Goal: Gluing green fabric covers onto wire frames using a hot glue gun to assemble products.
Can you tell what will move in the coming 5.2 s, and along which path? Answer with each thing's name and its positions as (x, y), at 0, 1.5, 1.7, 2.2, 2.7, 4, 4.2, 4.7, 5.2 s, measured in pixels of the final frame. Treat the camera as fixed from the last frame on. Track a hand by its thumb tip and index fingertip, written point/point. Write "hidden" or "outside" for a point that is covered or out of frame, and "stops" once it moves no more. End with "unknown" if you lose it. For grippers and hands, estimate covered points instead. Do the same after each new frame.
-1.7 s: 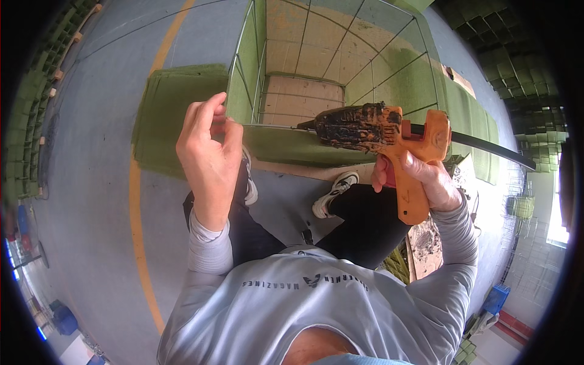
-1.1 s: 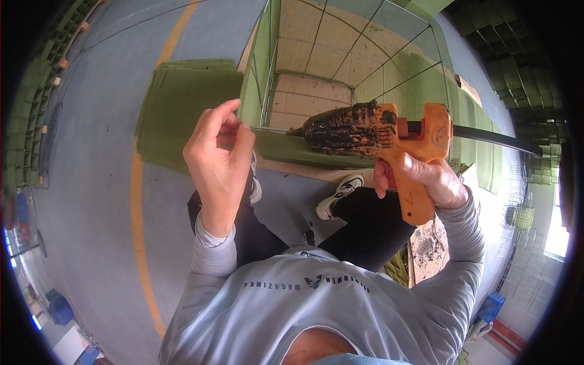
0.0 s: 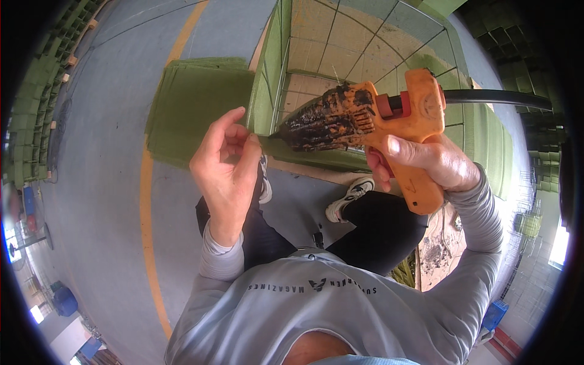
orange hot glue gun: (379, 126) (346, 83) (345, 82) (347, 81) (343, 81) (346, 49) (346, 45) (348, 41) (347, 36)
green fabric cover: (290, 155) (274, 146) (274, 145) (274, 144) (273, 144) (283, 144) hidden hidden hidden
left hand: (252, 137)/(244, 111) (223, 130)/(211, 103) stops
right hand: (384, 134)/(366, 140) (330, 89)/(326, 119) (332, 83)/(326, 118) (331, 83)/(329, 114) (326, 86)/(327, 119) (328, 41)/(330, 80) (327, 38)/(330, 75) (334, 33)/(335, 71) (333, 28)/(332, 66)

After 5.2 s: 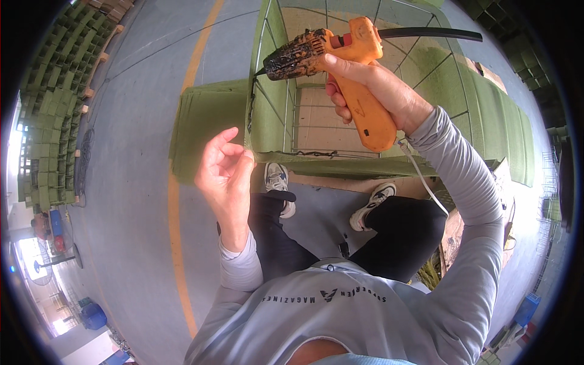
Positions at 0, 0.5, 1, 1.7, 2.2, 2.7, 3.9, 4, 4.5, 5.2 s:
orange hot glue gun: (339, 57) (339, 54) (339, 49) (339, 64) (342, 65) (344, 64) (337, 50) (337, 49) (335, 44) (340, 44)
right hand: (325, 53)/(333, 86) (326, 49)/(327, 84) (324, 45)/(329, 78) (321, 61)/(330, 93) (325, 63)/(332, 94) (328, 61)/(335, 95) (325, 45)/(323, 77) (324, 44)/(323, 75) (322, 40)/(321, 69) (329, 38)/(331, 70)

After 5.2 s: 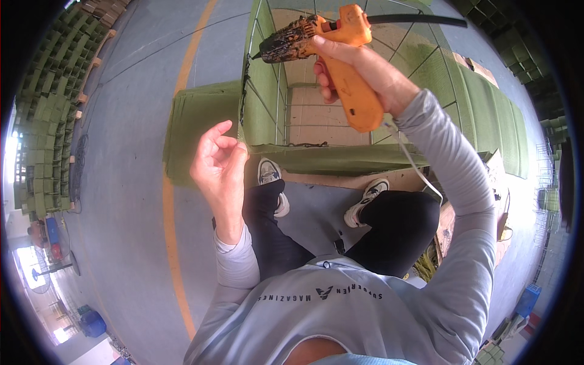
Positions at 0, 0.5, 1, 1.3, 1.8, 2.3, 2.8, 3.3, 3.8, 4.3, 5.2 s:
orange hot glue gun: (328, 40) (368, 108) (398, 128) (415, 132) (411, 131) (413, 130) (418, 133) (422, 137) (428, 143) (437, 149) (456, 161)
green fabric cover: (292, 159) (289, 159) (293, 161) (300, 161) (309, 159) (311, 158) (314, 159) (318, 162) (321, 166) (325, 168) (332, 170)
left hand: (239, 144)/(229, 123) (239, 146)/(228, 124) (249, 150)/(237, 128) (251, 154)/(258, 139) (285, 170)/(286, 161) (287, 172)/(293, 161) (293, 169)/(298, 162) (297, 166)/(302, 160) (301, 163)/(304, 160) (306, 162)/(308, 158) (311, 161)/(314, 156)
right hand: (318, 35)/(320, 65) (368, 110)/(368, 136) (408, 136)/(398, 148) (427, 142)/(413, 151) (423, 138)/(412, 149) (420, 136)/(417, 159) (429, 137)/(416, 158) (432, 149)/(416, 163) (435, 154)/(423, 172) (442, 157)/(433, 178) (461, 168)/(448, 178)

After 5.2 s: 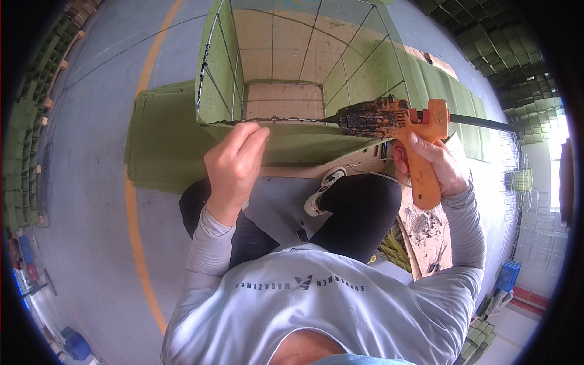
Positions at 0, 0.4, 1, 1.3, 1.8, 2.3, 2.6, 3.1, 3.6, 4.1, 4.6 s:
orange hot glue gun: (403, 126) (414, 130) (419, 128) (443, 148) (439, 128) (441, 128) (440, 142) (430, 138) (443, 139) (445, 129) (444, 134)
green fabric cover: (281, 144) (282, 144) (279, 143) (314, 158) (312, 159) (312, 157) (314, 162) (295, 143) (324, 160) (330, 150) (327, 152)
left hand: (261, 137)/(263, 131) (260, 138)/(263, 131) (261, 136)/(264, 130) (286, 140)/(284, 137) (288, 131)/(281, 133) (288, 130)/(281, 132) (290, 134)/(282, 138) (271, 132)/(273, 129) (293, 139)/(288, 136) (305, 132)/(297, 132) (301, 134)/(294, 135)
right hand: (409, 130)/(399, 144) (420, 133)/(409, 146) (429, 137)/(417, 140) (448, 159)/(432, 158) (448, 138)/(433, 146) (415, 125)/(400, 129) (343, 106)/(330, 109) (435, 144)/(424, 144) (452, 176)/(437, 177) (452, 145)/(437, 153) (458, 145)/(439, 152)

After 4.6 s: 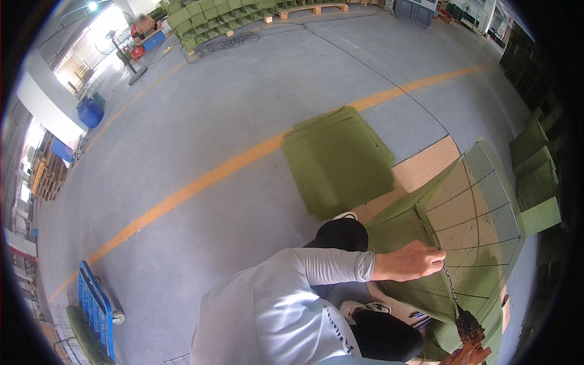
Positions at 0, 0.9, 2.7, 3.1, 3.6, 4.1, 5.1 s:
orange hot glue gun: (473, 343) (463, 353) (471, 341) (470, 341) (467, 350) (465, 355) (464, 362)
green fabric cover: (429, 291) (429, 279) hidden hidden (429, 280) (429, 284) (430, 285)
right hand: (472, 355)/(459, 351) (462, 357)/(453, 355) (472, 343)/(462, 342) (470, 344)/(459, 343) (468, 352)/(459, 350) (468, 357)/(457, 355) (463, 364)/(455, 364)

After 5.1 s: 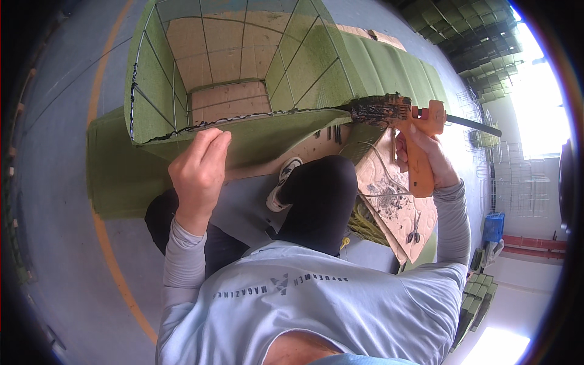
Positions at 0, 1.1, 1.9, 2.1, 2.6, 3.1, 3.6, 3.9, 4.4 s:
orange hot glue gun: (407, 120) (421, 118) (442, 113) (414, 116) (417, 106) (414, 104) (413, 99) (414, 97) (410, 88)
green fabric cover: (250, 141) (258, 135) (267, 150) (279, 127) (256, 125) stops
left hand: (223, 141)/(224, 135) (234, 145)/(236, 138) (242, 147)/(236, 146) (253, 148)/(256, 135) (230, 138)/(234, 130) (230, 140)/(232, 133) stops
right hand: (408, 124)/(400, 130) (418, 125)/(413, 132) (261, 169)/(250, 170) (290, 105)/(283, 109) (411, 113)/(403, 117) (410, 110)/(402, 114) (410, 104)/(403, 113) (411, 101)/(404, 109) (405, 93)/(398, 99)

